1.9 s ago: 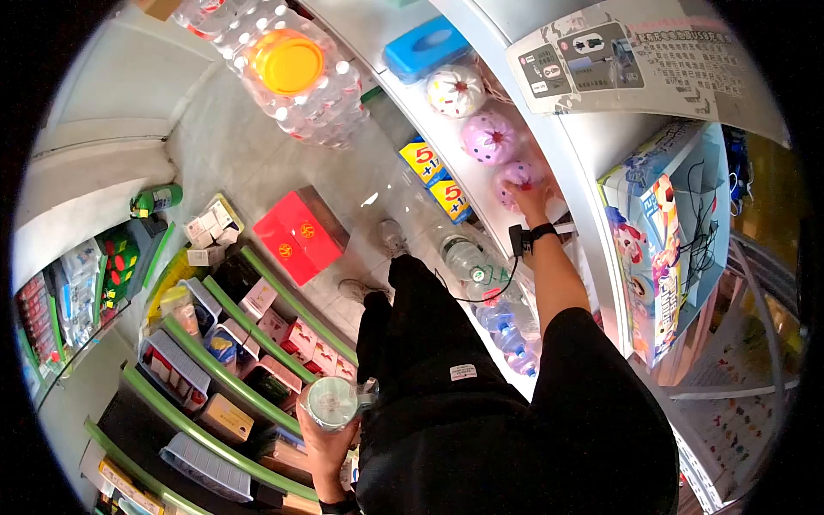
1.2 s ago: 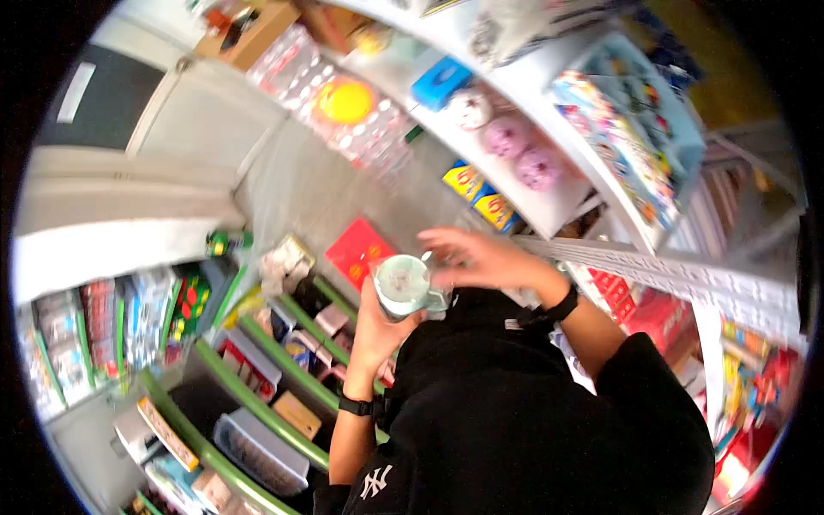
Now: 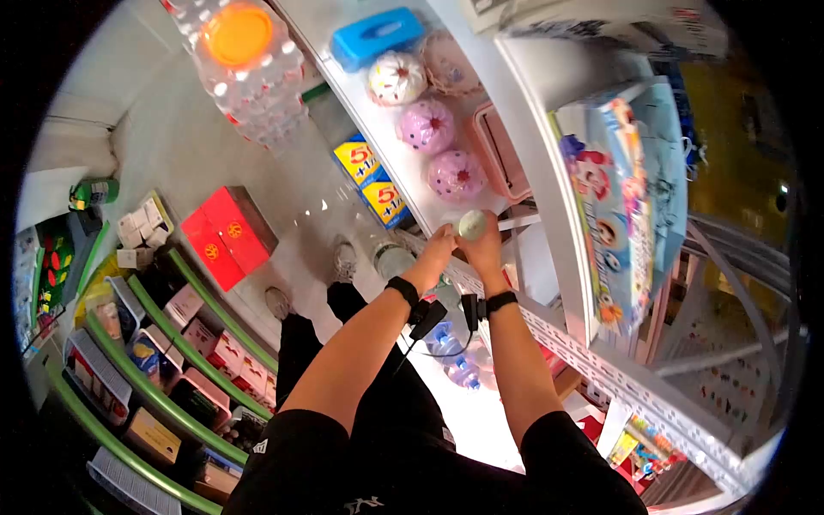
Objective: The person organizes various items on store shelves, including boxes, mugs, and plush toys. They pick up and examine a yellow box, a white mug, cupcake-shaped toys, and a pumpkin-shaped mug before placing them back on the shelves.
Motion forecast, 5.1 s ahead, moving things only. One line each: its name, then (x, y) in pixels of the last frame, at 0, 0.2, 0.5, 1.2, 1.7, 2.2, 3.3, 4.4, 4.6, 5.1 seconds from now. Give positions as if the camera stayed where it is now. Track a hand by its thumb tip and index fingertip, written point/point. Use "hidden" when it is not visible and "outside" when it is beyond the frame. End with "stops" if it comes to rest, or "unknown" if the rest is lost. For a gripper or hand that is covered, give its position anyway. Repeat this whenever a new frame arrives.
pale green mug: (472, 227) (481, 216) (484, 214) hidden hidden hidden hidden hidden hidden hidden
left hand: (458, 239)/(461, 228) (465, 227)/(467, 220) (472, 222)/(473, 217) (357, 239)/(366, 240) (178, 423)/(181, 415) outside unknown
right hand: (457, 237)/(483, 210) (467, 224)/(493, 206) (484, 208)/(511, 224) (492, 205)/(514, 229) (275, 340)/(270, 329) (178, 501)/(164, 488) (180, 459)/(168, 445) outside/(166, 513) outside/(201, 504) outside/(236, 504)

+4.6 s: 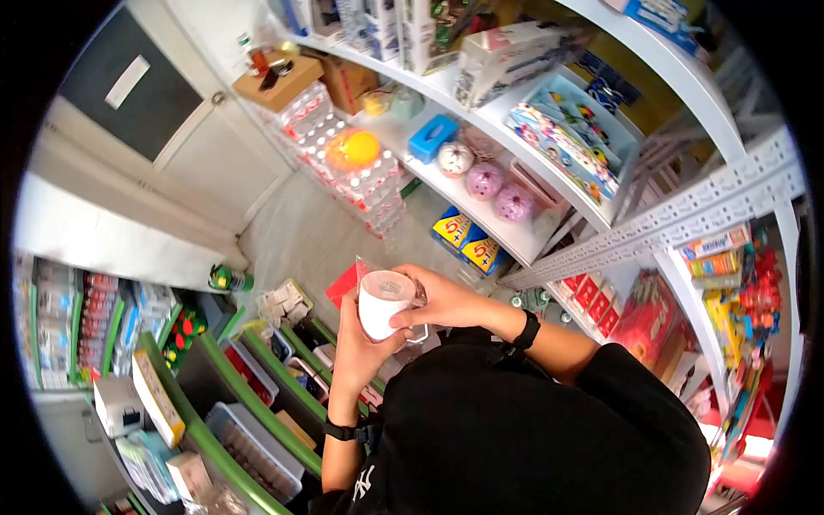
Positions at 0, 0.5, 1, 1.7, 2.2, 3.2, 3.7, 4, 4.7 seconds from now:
pinkish-white mug in plastic wrap: (385, 304) (404, 306) (338, 338) (329, 370) (338, 354) (334, 361) (307, 391) (301, 414) (355, 392)
left hand: (410, 332)/(373, 289) (421, 336)/(389, 289) (364, 365)/(317, 339) (360, 383)/(305, 374) (370, 370)/(312, 354) (362, 377)/(307, 366) (332, 408)/(285, 410) (325, 429)/(281, 430) (366, 398)/(338, 393)
right hand: (394, 324)/(384, 280) (411, 324)/(407, 280) (351, 348)/(333, 316) (340, 378)/(314, 355) (352, 363)/(326, 336) (351, 368)/(324, 343) (335, 375)/(321, 371) (326, 399)/(309, 394) (383, 379)/(375, 360)

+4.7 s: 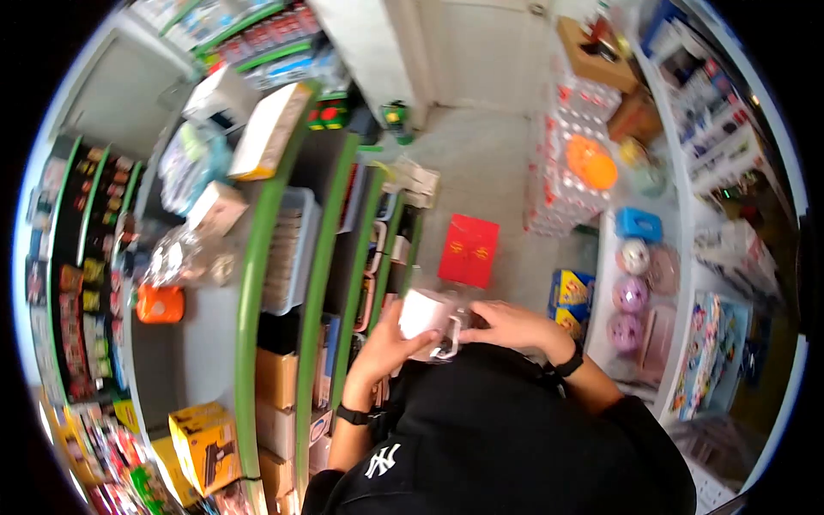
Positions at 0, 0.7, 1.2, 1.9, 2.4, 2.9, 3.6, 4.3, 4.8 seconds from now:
pinkish-white mug in plastic wrap: (427, 317) (469, 325) (180, 345) (192, 328) stops
left hand: (437, 334)/(417, 302) (479, 343)/(461, 308) (195, 338)/(174, 329) (298, 328)/(281, 314) (374, 345)/(377, 346) (390, 382)/(393, 384) (413, 355)/(412, 360) (408, 398)/(405, 403) (408, 382)/(404, 389)
right hand: (462, 337)/(467, 315) (496, 338)/(504, 333) (509, 327)/(508, 324) (497, 332)/(499, 330) (531, 343)/(528, 341) (632, 320)/(627, 319) (636, 336)/(633, 338) (654, 289)/(656, 288) (661, 283)/(660, 283)

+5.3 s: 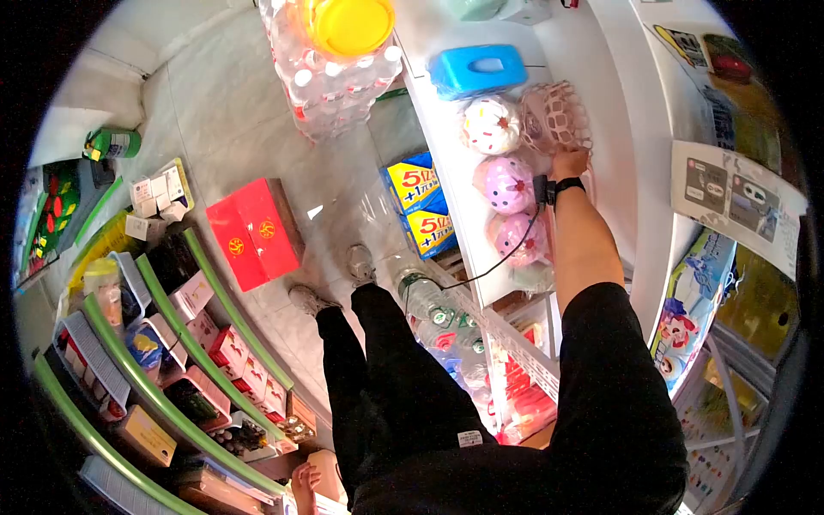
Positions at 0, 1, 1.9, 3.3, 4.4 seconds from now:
round pink lattice basket: (556, 118) outside outside outside outside
left hand: (304, 468)/(307, 464) outside outside outside outside
right hand: (556, 145)/(568, 145) outside unknown

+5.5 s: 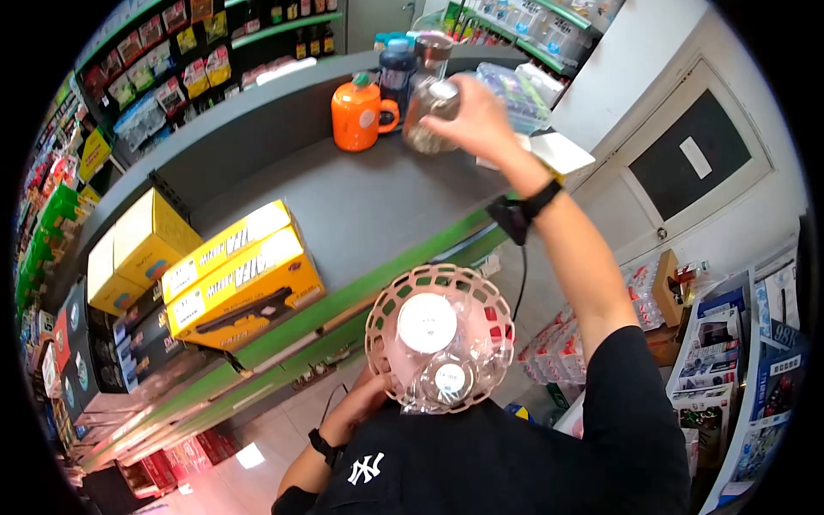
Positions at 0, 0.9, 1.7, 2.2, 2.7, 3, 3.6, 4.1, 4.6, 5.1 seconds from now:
pinkish-white mug in plastic wrap: (426, 324) (450, 326) (417, 309) (415, 317) (401, 319) (402, 320) (401, 321) (412, 320) (421, 319) (499, 303)
round pink lattice basket: (440, 339) (456, 339) (446, 329) (441, 335) (423, 336) (424, 337) (425, 338) (437, 339) (449, 348) (508, 342)
clear glass mug in plastic wrap: (448, 377) (452, 383) (430, 365) (427, 373) (416, 375) (416, 375) (417, 379) (421, 376) (417, 374) (484, 354)
clear glass mug in plastic wrap: (433, 116) (519, 331) (474, 319) (470, 330) (452, 327) (454, 327) (455, 332) (465, 332) (462, 350) (506, 334)
orange pumpkin-shaped mug: (357, 116) (357, 116) (357, 116) (357, 116) (349, 118) (352, 119) (356, 123) (476, 193) (612, 350) (598, 431)
left hand: (397, 379)/(396, 342) (414, 375)/(408, 335) (402, 363)/(400, 333) (399, 372)/(400, 337) (385, 377)/(377, 342) (384, 376)/(381, 343) (386, 377)/(383, 342) (394, 372)/(394, 338) (400, 358)/(407, 345) (475, 333)/(483, 332)
right hand: (427, 122)/(455, 85) (521, 362)/(527, 300) (499, 325)/(501, 258) (409, 118)/(399, 78) (358, 127)/(348, 84) (350, 127)/(348, 84) (348, 132)/(347, 91) (482, 215)/(494, 153) (608, 361)/(633, 345) (596, 436)/(617, 428)

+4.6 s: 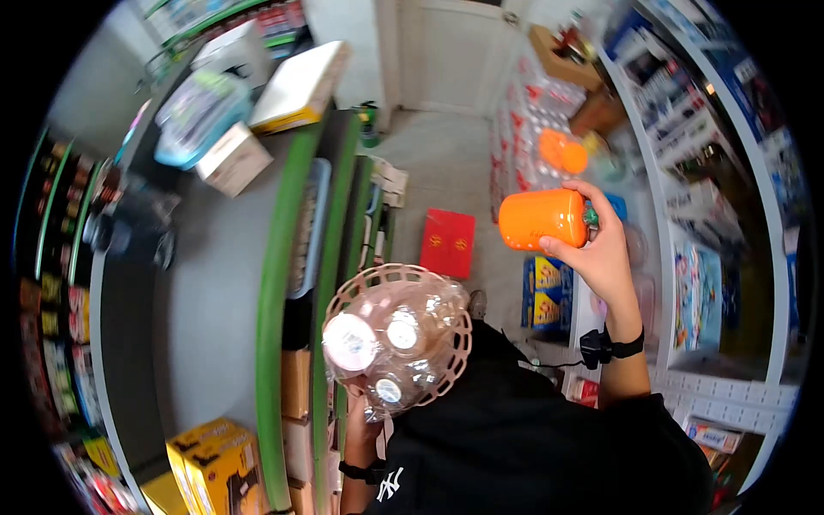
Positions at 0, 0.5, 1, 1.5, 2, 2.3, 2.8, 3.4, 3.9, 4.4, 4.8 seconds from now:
pinkish-white mug in plastic wrap: (352, 340) (396, 261) (554, 208) (634, 213) (621, 269) (601, 282) (592, 281) (551, 320) (513, 316) stops
round pink lattice basket: (398, 336) (443, 275) (569, 246) (625, 236) (602, 279) (579, 286) (568, 284) (533, 318) (498, 317) stops
clear glass mug in plastic wrap: (393, 385) (421, 319) (545, 261) (616, 215) (599, 257) (582, 262) (574, 261) (541, 304) (500, 306) stops
clear glass mug in plastic wrap: (409, 326) (440, 268) (570, 247) (627, 239) (607, 287) (584, 294) (574, 292) (535, 323) (500, 324) stops
orange pumpkin-shaped mug: (543, 219) (607, 280) (644, 305) (649, 311) (620, 355) (582, 379) (543, 350) (532, 374) (520, 367) (528, 356) (530, 353)
left hand: (367, 389)/(364, 369) (399, 313)/(409, 296) (542, 233)/(541, 232) (625, 205)/(623, 211) (610, 248)/(608, 255) (592, 258)/(591, 266) (579, 260)/(578, 268) (543, 303)/(543, 309) (502, 301)/(504, 304) stops
right hand: (546, 243)/(565, 193) (608, 291)/(625, 262) (641, 312)/(658, 297) (647, 309)/(661, 321) (619, 347)/(628, 373) (582, 371)/(586, 398) (547, 345)/(540, 370) (534, 368)/(531, 385) (521, 362)/(519, 377) (528, 350)/(530, 365) (531, 347)/(532, 363)

